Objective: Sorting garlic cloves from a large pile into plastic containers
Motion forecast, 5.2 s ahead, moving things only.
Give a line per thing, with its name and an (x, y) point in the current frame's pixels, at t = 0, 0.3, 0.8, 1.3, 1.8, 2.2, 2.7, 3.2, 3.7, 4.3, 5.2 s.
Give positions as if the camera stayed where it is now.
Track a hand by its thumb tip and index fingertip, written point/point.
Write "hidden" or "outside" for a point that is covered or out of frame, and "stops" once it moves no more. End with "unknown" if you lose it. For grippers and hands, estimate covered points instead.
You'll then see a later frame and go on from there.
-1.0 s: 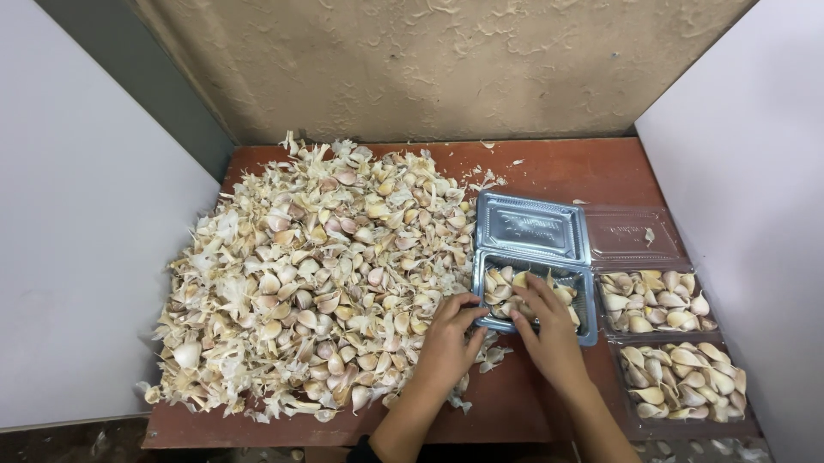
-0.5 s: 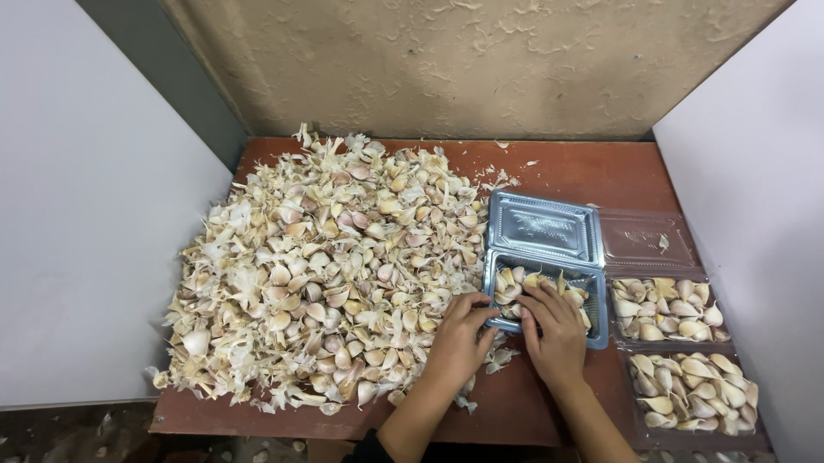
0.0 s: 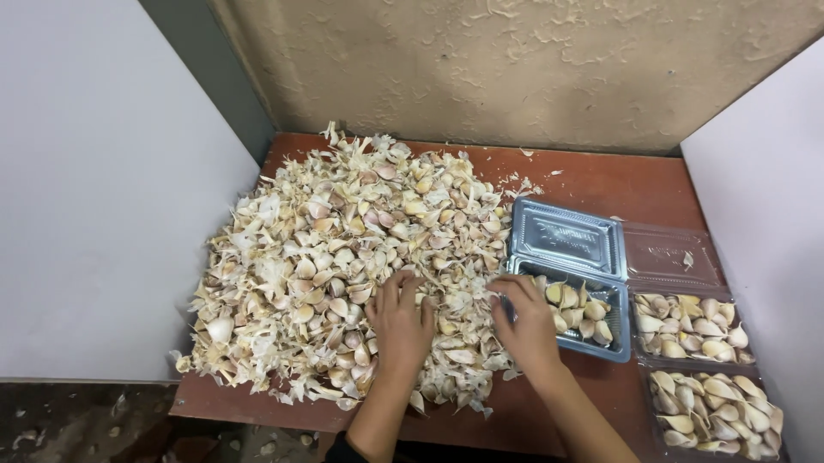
small pale garlic clove: hidden hidden hidden (425, 269) (459, 287) (473, 285) (483, 282) (503, 277) (498, 279) (502, 277) (615, 290)
few pinkish garlic cloves: hidden hidden hidden (407, 289) (442, 288) (457, 290) (460, 294) (452, 298) (473, 296) (468, 298) (494, 297)
left hand: (426, 302)/(424, 282) (403, 307)/(401, 276) (400, 304)/(398, 271) (411, 310)/(407, 271) (448, 291)/(450, 279) (466, 302)/(456, 286) (463, 299)/(454, 288) (451, 292)/(451, 284) (498, 311)/(486, 289) (494, 308)/(481, 294) (487, 284)/(505, 289)
right hand: (493, 299)/(485, 289) (418, 297)/(407, 270) (413, 300)/(406, 280) (427, 278)/(426, 264) (462, 293)/(448, 274) (475, 299)/(459, 271) (479, 303)/(472, 268) (500, 291)/(493, 262) (494, 292)/(493, 263) (493, 292)/(495, 263) (607, 282)/(594, 283)

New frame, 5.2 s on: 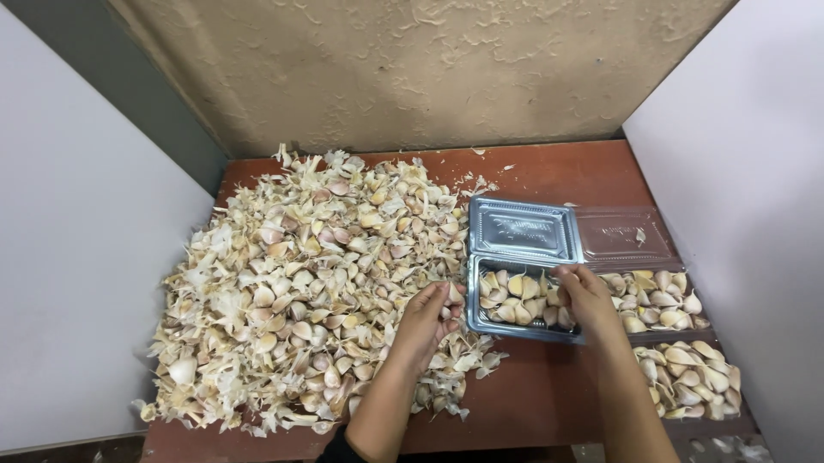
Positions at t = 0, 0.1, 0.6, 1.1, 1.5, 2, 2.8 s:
small pale garlic clove: (570, 275) (574, 281) (583, 286) (554, 290) (532, 295) (526, 288) hidden
few pinkish garlic cloves: (452, 298) (462, 296) (487, 299) (488, 298) (519, 301) (500, 291) hidden
left hand: (443, 287)/(462, 289) (456, 284)/(472, 287) (482, 288)/(492, 287) (495, 301)/(497, 296) (518, 313)/(526, 299) (500, 300)/(509, 274) (499, 291)/(521, 250)
right hand: (562, 268)/(550, 271) (562, 281)/(557, 271) (572, 293)/(569, 273) (552, 299)/(543, 285) (520, 299)/(518, 282) (531, 293)/(523, 275) (495, 304)/(498, 292)

